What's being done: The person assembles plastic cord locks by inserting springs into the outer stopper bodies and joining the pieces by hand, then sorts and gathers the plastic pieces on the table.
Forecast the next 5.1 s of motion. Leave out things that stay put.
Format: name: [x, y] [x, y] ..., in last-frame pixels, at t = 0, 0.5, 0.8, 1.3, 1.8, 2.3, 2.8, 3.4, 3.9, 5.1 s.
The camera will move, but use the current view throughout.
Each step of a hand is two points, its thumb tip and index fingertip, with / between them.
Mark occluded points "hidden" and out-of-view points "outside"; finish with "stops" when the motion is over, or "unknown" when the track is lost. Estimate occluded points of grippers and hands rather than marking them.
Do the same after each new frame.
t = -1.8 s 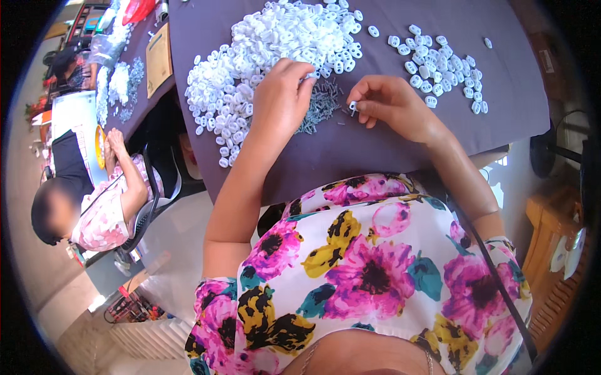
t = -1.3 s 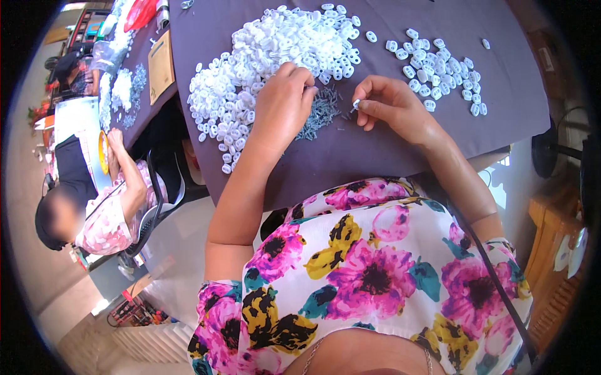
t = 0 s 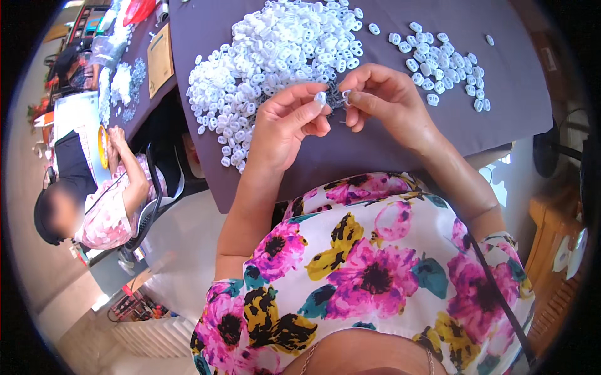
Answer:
white oval cord lock body: [320, 98] [322, 101] [328, 104] [329, 107] [334, 115] [336, 114] [338, 115] [340, 115] [345, 115] [359, 131]
small white cord lock plunger: [346, 96] [350, 99] [346, 101] [344, 103] [345, 114] [346, 113] [347, 114] [349, 113] [350, 115] hidden
left hand: [314, 103]/[320, 86] [324, 110]/[322, 90] [332, 115]/[329, 95] [335, 117]/[331, 98] [339, 126]/[334, 105] [340, 125]/[335, 105] [343, 126]/[338, 106] [344, 125]/[341, 105] [348, 126]/[346, 105] [352, 126]/[359, 112]
right hand: [353, 95]/[342, 90] [356, 98]/[346, 94] [352, 102]/[343, 98] [352, 107]/[343, 99] [350, 115]/[346, 108] [353, 115]/[347, 106] [353, 114]/[349, 106] [354, 113]/[354, 108] unknown

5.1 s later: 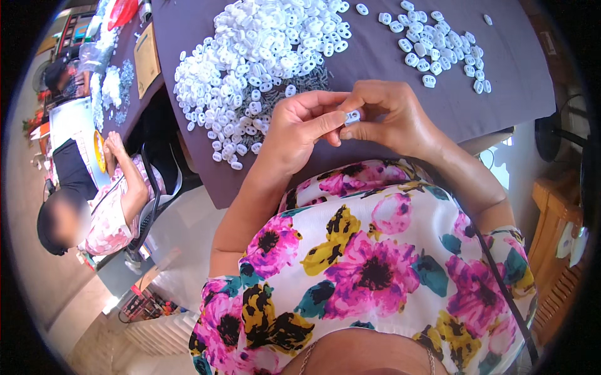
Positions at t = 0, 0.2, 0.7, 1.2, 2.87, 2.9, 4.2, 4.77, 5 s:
white oval cord lock body: [351, 117] [354, 117] [346, 114] [409, 63] stops
left hand: [342, 113]/[350, 97] [343, 116]/[350, 104] [332, 108]/[337, 87] [284, 86]/[280, 71] [280, 60]/[280, 56] [280, 61]/[280, 56] [319, 89]/[324, 72] [323, 92]/[327, 76] [322, 91]/[326, 77]
right hand: [346, 132]/[345, 119] [347, 131]/[346, 123] [345, 138]/[338, 116] [419, 67]/[411, 41] [356, 85]/[349, 82] [356, 85]/[349, 82] [340, 92]/[337, 79] stops

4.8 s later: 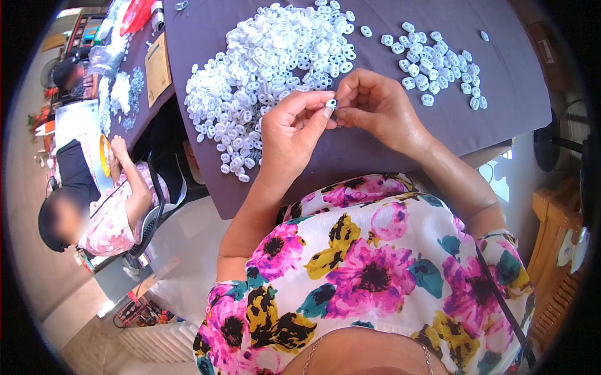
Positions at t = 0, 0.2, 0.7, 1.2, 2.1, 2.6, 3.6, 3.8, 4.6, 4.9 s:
left hand: [328, 111]/[332, 96] [327, 109]/[331, 96] [327, 110]/[332, 97] [326, 110]/[331, 98] [328, 111]/[335, 99] [333, 114]/[340, 106] [333, 114]/[329, 83] [332, 116]/[330, 86] [336, 113]/[339, 88] [336, 113]/[339, 89]

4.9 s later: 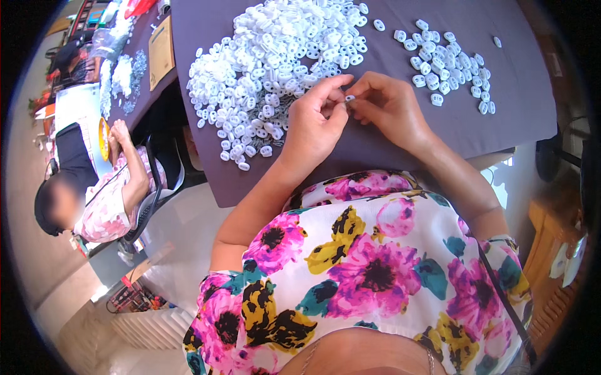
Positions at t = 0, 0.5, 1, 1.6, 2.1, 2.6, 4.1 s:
small white cord lock plunger: [349, 97] [356, 87] [356, 89] [353, 103] [343, 99] [354, 96] [348, 96]
small metal spring: hidden [349, 91] [349, 94] [347, 105] [346, 102] [345, 100] [340, 99]
white oval cord lock body: hidden [293, 83] [292, 81] [328, 101] [325, 105] [322, 105] [327, 103]
left hand: [343, 105]/[348, 81] [289, 90]/[286, 79] [287, 86]/[285, 80] [323, 107]/[323, 92] [323, 109]/[323, 97] [320, 109]/[322, 93] [332, 113]/[333, 90]
right hand: [354, 103]/[354, 98] [359, 90]/[356, 85] [359, 92]/[355, 87] [356, 100]/[349, 98] [349, 107]/[349, 106] [357, 101]/[350, 91] [353, 97]/[346, 90]

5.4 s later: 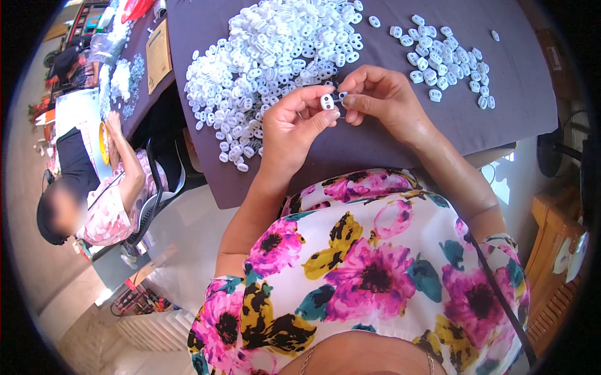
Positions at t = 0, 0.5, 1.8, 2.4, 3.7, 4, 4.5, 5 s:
white oval cord lock body: [327, 102] [330, 104] [338, 124] [348, 125] [414, 60] hidden hidden hidden
left hand: [332, 112]/[331, 90] [335, 113]/[333, 93] [338, 126]/[335, 89] [340, 123]/[341, 95] [291, 101]/[290, 86] [310, 108]/[309, 99] [339, 123]/[337, 113] [334, 120]/[330, 117]
right hand: [349, 97]/[344, 91] [349, 99]/[342, 93] [347, 134]/[328, 116] [339, 142]/[339, 120] [417, 79]/[411, 55] [359, 99]/[355, 90] [334, 82]/[332, 78] [362, 98]/[360, 96]

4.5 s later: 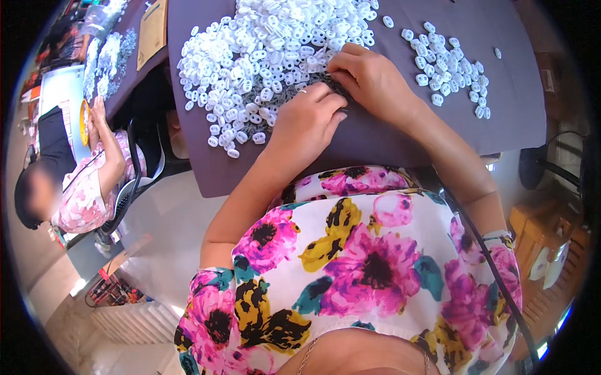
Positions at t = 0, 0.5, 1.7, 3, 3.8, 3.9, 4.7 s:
small white cord lock plunger: hidden [362, 91] [372, 89] [350, 80] [339, 82] [339, 84] [345, 62]
small metal spring: hidden hidden hidden [336, 86] [336, 86] [336, 88] [343, 71]
left hand: [341, 115]/[342, 104] [337, 112]/[334, 108] [347, 102]/[347, 99] [329, 90]/[333, 69] [330, 86]/[336, 65] [330, 88]/[335, 65] [291, 55]/[288, 43]
right hand: [340, 74]/[338, 70] [370, 93]/[368, 91] [379, 88]/[371, 80] [357, 87]/[346, 71] [347, 87]/[343, 81] [347, 88]/[342, 81] [350, 66]/[342, 57]

